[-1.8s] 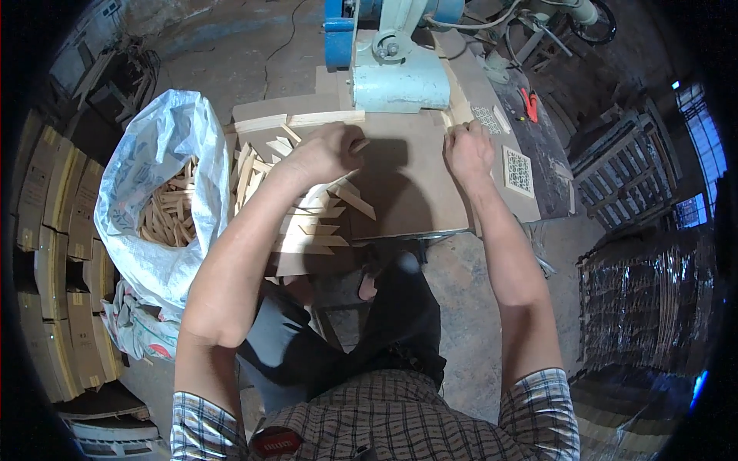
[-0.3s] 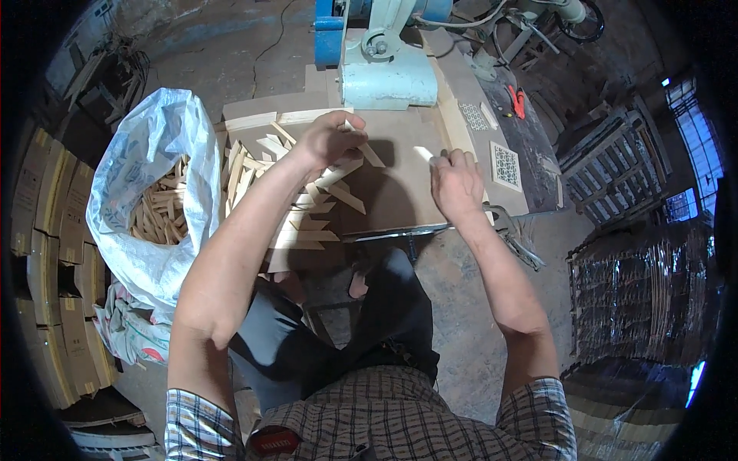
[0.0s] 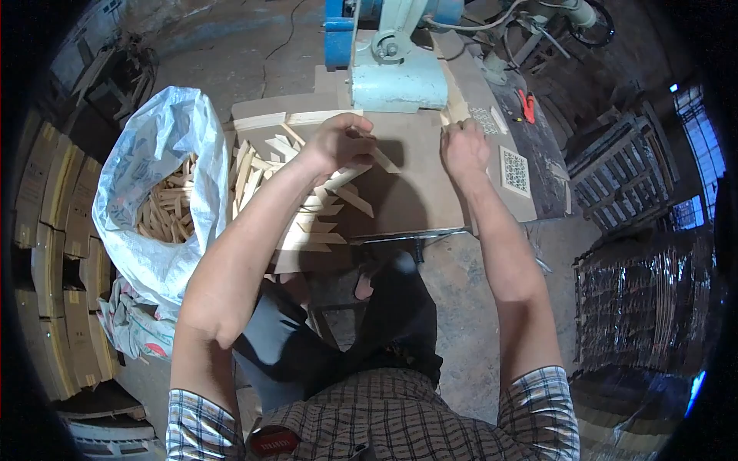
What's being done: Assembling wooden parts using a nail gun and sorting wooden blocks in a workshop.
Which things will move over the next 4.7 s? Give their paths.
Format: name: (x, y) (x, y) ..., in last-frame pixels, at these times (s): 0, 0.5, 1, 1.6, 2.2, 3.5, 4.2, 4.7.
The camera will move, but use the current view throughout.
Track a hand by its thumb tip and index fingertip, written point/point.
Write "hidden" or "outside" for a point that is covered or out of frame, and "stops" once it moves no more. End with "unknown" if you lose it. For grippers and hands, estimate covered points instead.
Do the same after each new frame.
mitred wooden slat: (379, 156) (387, 153) (437, 160) (447, 116) hidden hidden hidden hidden
mitred wooden slat: (347, 176) (347, 176) (361, 165) (379, 138) (436, 157) hidden hidden hidden
mitred wooden slat: hidden hidden hidden hidden hidden hidden (438, 153) (446, 118)
mitred wooden slat: (353, 201) (353, 201) (353, 201) (353, 201) (353, 201) (380, 182) stops
left hand: (373, 144)/(372, 133) (380, 137)/(383, 131) (362, 168)/(357, 163) (385, 149)/(376, 153) (368, 160)/(367, 156) (361, 169)/(367, 167) (360, 164)/(364, 163) (359, 159)/(362, 161)
right hand: (448, 134)/(453, 133) (400, 165)/(397, 158) (448, 179)/(451, 171) (447, 126)/(453, 125) (439, 179)/(440, 169) (463, 177)/(464, 166) (442, 173)/(444, 165) (448, 132)/(452, 129)

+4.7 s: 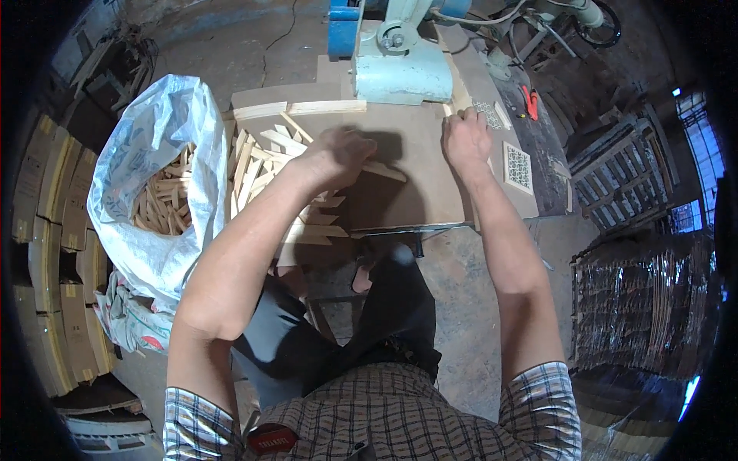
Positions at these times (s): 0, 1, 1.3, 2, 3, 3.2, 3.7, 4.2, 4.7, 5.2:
mitred wooden slat: (382, 171) (378, 143) (380, 140) (453, 144) hidden hidden hidden hidden hidden hidden
mitred wooden slat: hidden hidden hidden hidden (401, 167) (444, 150) (448, 111) hidden hidden hidden
mitred wooden slat: hidden hidden hidden hidden hidden hidden (358, 140) (407, 157) (448, 146) (445, 110)
left hand: (360, 151)/(362, 153) (368, 146)/(371, 134) (374, 146)/(377, 134) (304, 131)/(309, 124) (382, 153)/(384, 145) (345, 143)/(343, 131) (367, 132)/(369, 118) (389, 131)/(384, 141) (309, 145)/(312, 141) (311, 174)/(321, 147)
right hand: (450, 126)/(454, 123) (454, 148)/(458, 147) (447, 124)/(453, 121) (457, 162)/(460, 157) (408, 171)/(409, 164) (452, 166)/(454, 163) (447, 123)/(452, 122) (408, 166)/(411, 147) (453, 161)/(458, 158) (442, 122)/(448, 119)

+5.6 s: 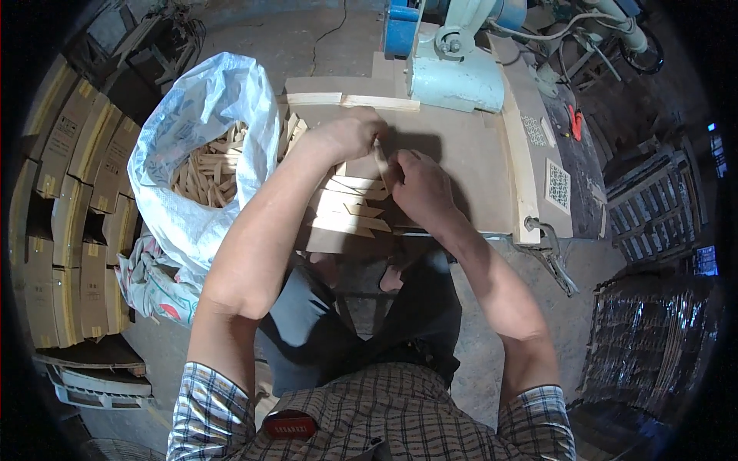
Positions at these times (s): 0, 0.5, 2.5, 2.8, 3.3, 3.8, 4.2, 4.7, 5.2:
mitred wooden slat: (382, 163) (397, 170) (496, 138) (492, 116) hidden hidden hidden hidden hidden
mitred wooden slat: hidden hidden (387, 147) (392, 143) (434, 169) (502, 154) (499, 122) hidden hidden
mitred wooden slat: hidden hidden hidden hidden hidden (421, 141) (421, 149) (462, 153) (502, 122)
left hand: (371, 149)/(381, 137) (392, 138)/(397, 126) (385, 150)/(383, 134) (385, 148)/(390, 129) (422, 166)/(423, 153) (418, 147)/(411, 140) (413, 147)/(418, 137) (412, 154)/(416, 137) (388, 159)/(394, 148)
right hand: (391, 173)/(398, 164) (414, 174)/(420, 166) (499, 151)/(502, 152) (485, 131)/(491, 129) (447, 179)/(447, 168) (500, 176)/(499, 172) (496, 132)/(500, 133) (478, 175)/(480, 167) (500, 133)/(504, 134)

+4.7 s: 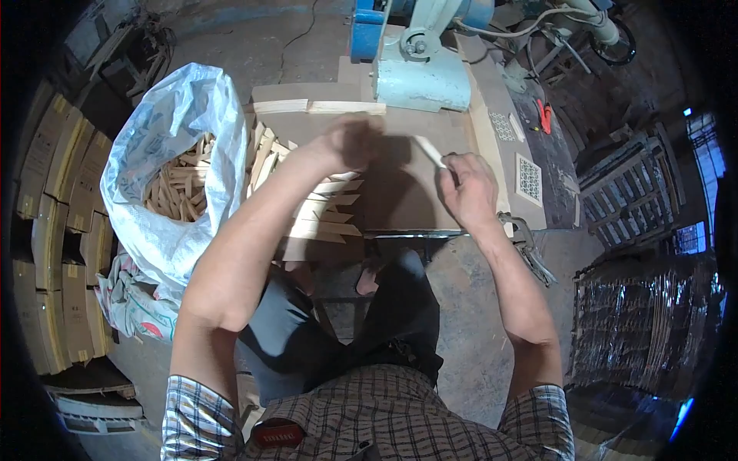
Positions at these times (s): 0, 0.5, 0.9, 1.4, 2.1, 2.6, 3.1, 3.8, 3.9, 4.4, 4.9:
mitred wooden slat: (430, 152) (470, 119) hidden hidden hidden hidden hidden hidden hidden hidden hidden
mitred wooden slat: hidden hidden (410, 165) (433, 180) (471, 133) (465, 117) hidden hidden hidden hidden hidden
mitred wooden slat: hidden hidden hidden hidden hidden hidden (396, 141) (430, 163) (459, 156) (474, 142) (469, 122)
bunch of wooden slats: (325, 210) (325, 210) (325, 210) (325, 210) (325, 210) (325, 210) (325, 210) (325, 210) (325, 210) (347, 189) (381, 170)
left hand: (379, 157)/(383, 140) (356, 163)/(362, 152) (404, 160)/(408, 154) (419, 182)/(428, 172) (343, 142)/(340, 137) (341, 155)/(339, 141) (395, 132)/(391, 127) (390, 150)/(382, 141) (384, 171)/(377, 144) (332, 221)/(347, 178) (365, 185)/(370, 148)
right hand: (447, 173)/(449, 165) (469, 130)/(473, 131) (408, 171)/(407, 160) (435, 178)/(435, 177) (472, 141)/(475, 140) (468, 132)/(475, 130) (403, 164)/(402, 154) (437, 180)/(442, 169) (459, 177)/(463, 168) (472, 156)/(474, 154) (444, 164)/(451, 156)

